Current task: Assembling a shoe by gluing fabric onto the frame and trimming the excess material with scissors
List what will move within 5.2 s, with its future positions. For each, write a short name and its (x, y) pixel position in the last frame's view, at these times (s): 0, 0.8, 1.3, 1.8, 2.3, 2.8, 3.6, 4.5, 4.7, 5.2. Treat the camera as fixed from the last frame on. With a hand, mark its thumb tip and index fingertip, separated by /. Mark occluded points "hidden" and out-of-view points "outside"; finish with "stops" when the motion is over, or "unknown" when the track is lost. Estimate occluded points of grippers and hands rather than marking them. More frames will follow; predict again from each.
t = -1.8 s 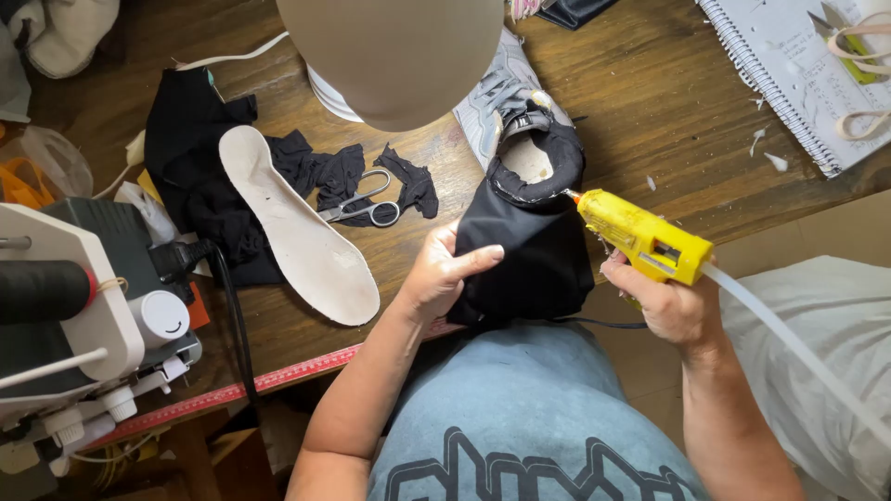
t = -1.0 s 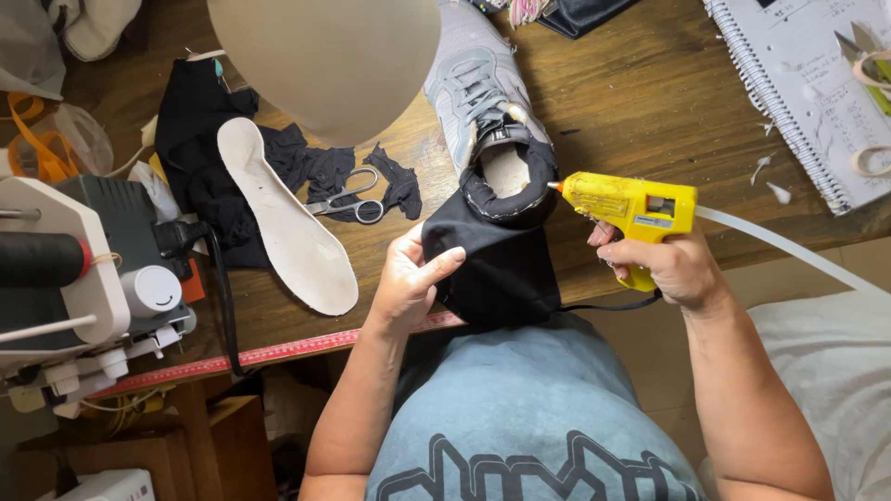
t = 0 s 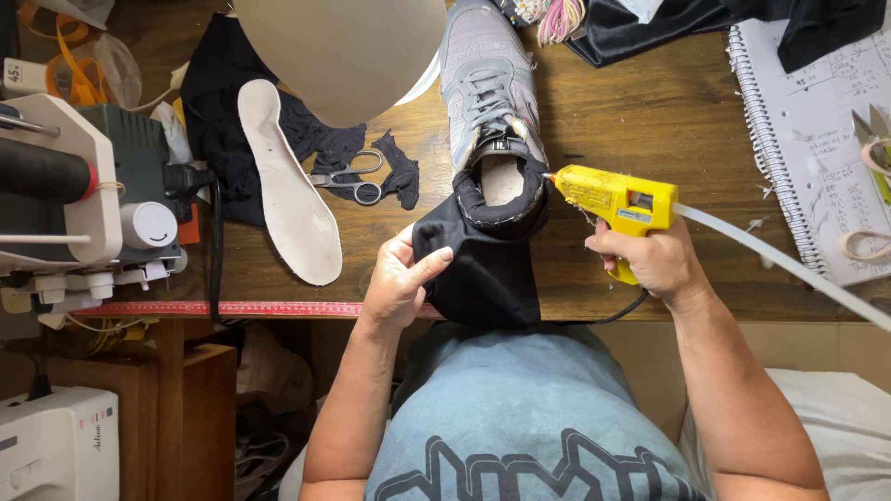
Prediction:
yellow hot glue gun: (621, 202) (645, 225) (616, 216) (702, 167) (689, 190) stops
gray sneaker: (490, 104) (491, 110) (504, 117) (504, 121) (490, 128) (481, 125) (483, 122) (455, 188) (447, 200) (466, 202)
black satin heel fabric: (482, 264) (490, 272) (501, 273) (503, 273) (487, 281) (482, 271) (521, 290) (503, 159) (497, 148) (479, 124)
left hand: (455, 250)/(452, 226) (461, 261)/(462, 237) (472, 250)/(466, 234) (469, 248)/(462, 236) (468, 264)/(472, 259) (456, 269)/(465, 273) (475, 295)/(488, 295) (461, 116)/(487, 120) (487, 108)/(495, 144) (496, 134)/(468, 121)
right hand: (591, 238)/(595, 237) (617, 253)/(608, 232) (596, 255)/(592, 240) (690, 221)/(735, 181) (559, 303)/(578, 265) (517, 293)/(515, 292) (593, 276)/(595, 265) (537, 115)/(536, 94) (526, 100)/(519, 66) (569, 94)/(587, 52)

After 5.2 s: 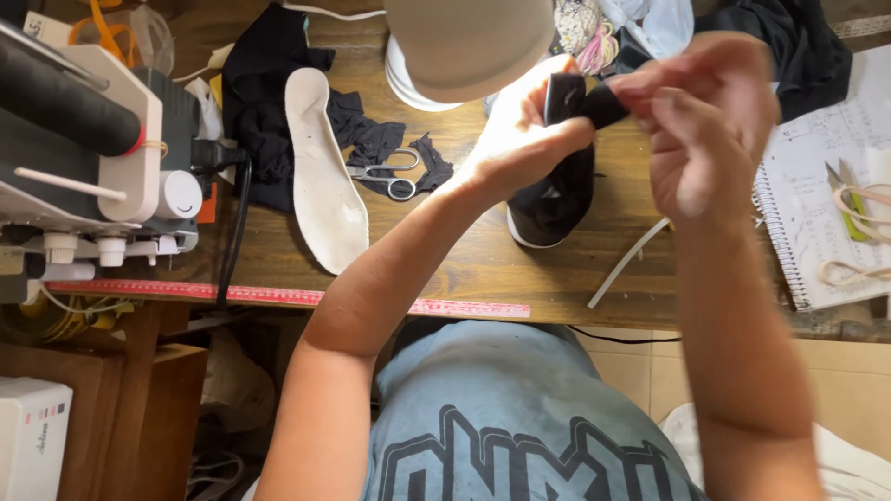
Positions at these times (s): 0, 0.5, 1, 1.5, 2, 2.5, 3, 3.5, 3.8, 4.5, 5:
gray sneaker: (546, 188) (533, 124) (512, 131) (517, 139) (533, 124) (544, 101) (539, 79) (533, 81) (535, 80) (543, 101) (556, 97)
black satin heel fabric: (571, 118) (573, 145) (618, 150) (602, 176) (585, 121) (552, 155) (571, 121) (563, 110) (567, 102) (570, 145) (608, 112)
left hand: (583, 129)/(560, 115) (581, 147)/(584, 127) (612, 168)/(610, 125) (609, 251)/(544, 110) (591, 200)/(594, 163) (612, 136)/(593, 164) (618, 124)/(596, 134) (623, 96)/(587, 144) (624, 97)/(588, 141) (615, 97)/(595, 141) (670, 107)/(644, 103)
right hand: (661, 98)/(680, 65) (510, 209)/(589, 149) (523, 165)/(559, 134) (577, 121)/(555, 116) (549, 114)/(545, 95) (524, 199)/(617, 138) (530, 187)/(609, 140) (537, 160)/(611, 142) (534, 161)/(609, 142) (529, 179)/(607, 149) (534, 178)/(617, 122)

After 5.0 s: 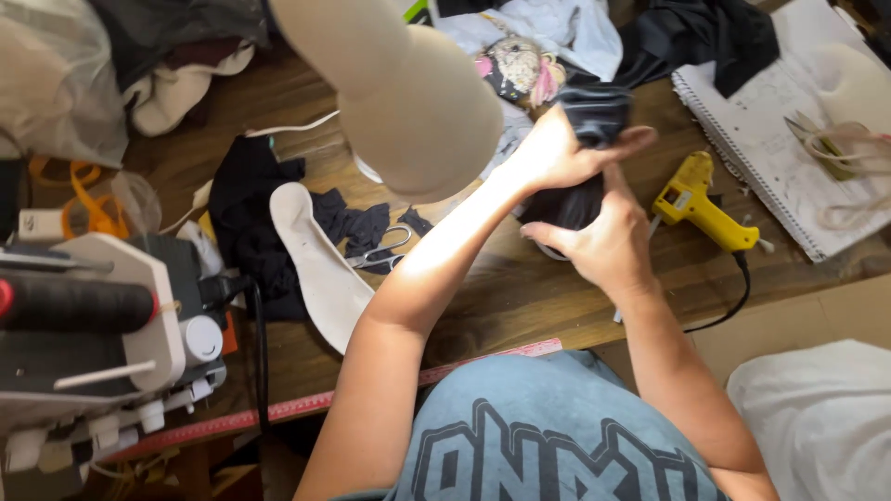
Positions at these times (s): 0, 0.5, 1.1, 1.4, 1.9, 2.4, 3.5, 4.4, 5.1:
gray sneaker: (529, 153) (527, 177) (523, 174) (522, 169) (523, 154) (526, 150) (514, 140) (530, 142) (497, 234)
black satin heel fabric: (582, 153) (590, 169) (591, 159) (586, 126) (558, 198) (540, 206) (542, 147) (542, 212) (575, 251)
left hand: (641, 141)/(614, 139) (537, 254)/(516, 219) (588, 251)/(554, 209) (628, 189)/(567, 101) (603, 158)/(593, 173) (584, 162)/(563, 194) (609, 115)/(583, 109) (565, 195)/(560, 184) (410, 242)/(388, 233)
right hand: (532, 228)/(592, 154) (592, 106)/(567, 126) (611, 89)/(554, 125) (574, 102)/(577, 97) (555, 234)/(587, 160) (563, 258)/(615, 158) (526, 227)/(594, 170) (561, 223)/(598, 162) (602, 252)/(559, 196)

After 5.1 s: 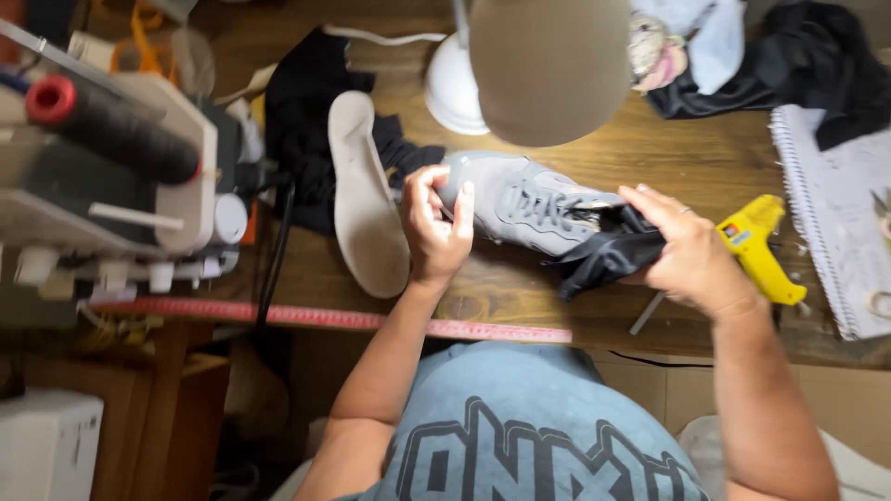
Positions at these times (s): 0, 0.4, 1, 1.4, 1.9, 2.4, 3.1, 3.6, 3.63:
gray sneaker: (546, 212) (574, 248) (624, 260) (623, 260) (626, 251) stops
black satin heel fabric: (615, 253) (665, 230) (600, 166) (607, 161) (617, 165) stops
left hand: (463, 189)/(445, 173) (487, 254)/(487, 238) (568, 193)/(544, 150) (585, 185)/(563, 134) (524, 238)/(533, 238) (545, 302)/(538, 301) (529, 294)/(533, 298) (638, 326)/(644, 309) (655, 340)/(660, 315)
right hand: (644, 261)/(623, 193) (666, 243)/(652, 154) (631, 190)/(651, 151) (669, 178)/(656, 172) (683, 237)/(692, 229) (555, 307)/(546, 297) (657, 354)/(647, 366) (779, 348)/(817, 338) (783, 336)/(822, 325)

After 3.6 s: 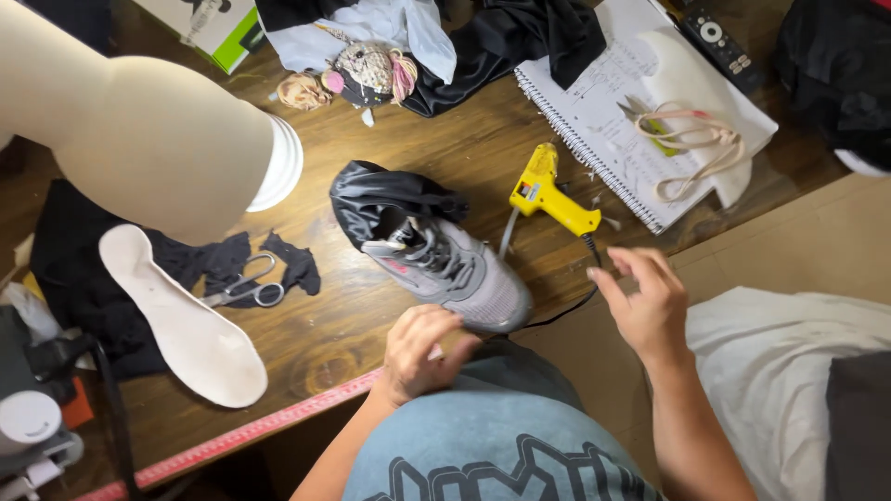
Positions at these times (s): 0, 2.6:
left hand: (475, 337)/(464, 315) (427, 310)/(421, 309)

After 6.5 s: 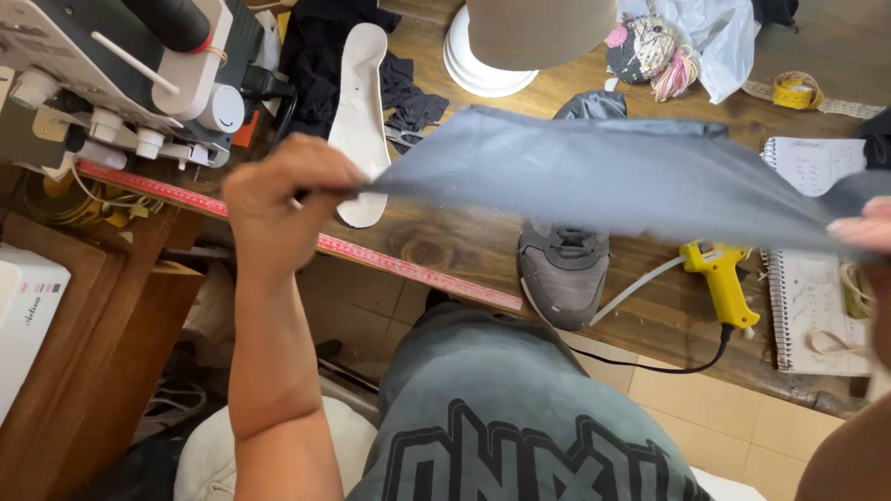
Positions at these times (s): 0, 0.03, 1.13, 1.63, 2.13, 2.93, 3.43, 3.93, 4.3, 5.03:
long black satin fabric piece: (592, 174) (591, 181) (574, 219) (552, 290) (587, 303) (553, 287) (549, 255) (558, 256) (567, 247) (560, 227)
left hand: (362, 181)/(353, 183) (368, 196)/(362, 198) (569, 286)/(596, 284) (504, 227)/(505, 206) (531, 280)/(523, 290) (522, 244)/(511, 233) (493, 178)/(470, 192) (507, 176)/(510, 176) (545, 143)/(547, 120) (534, 296)/(530, 288)

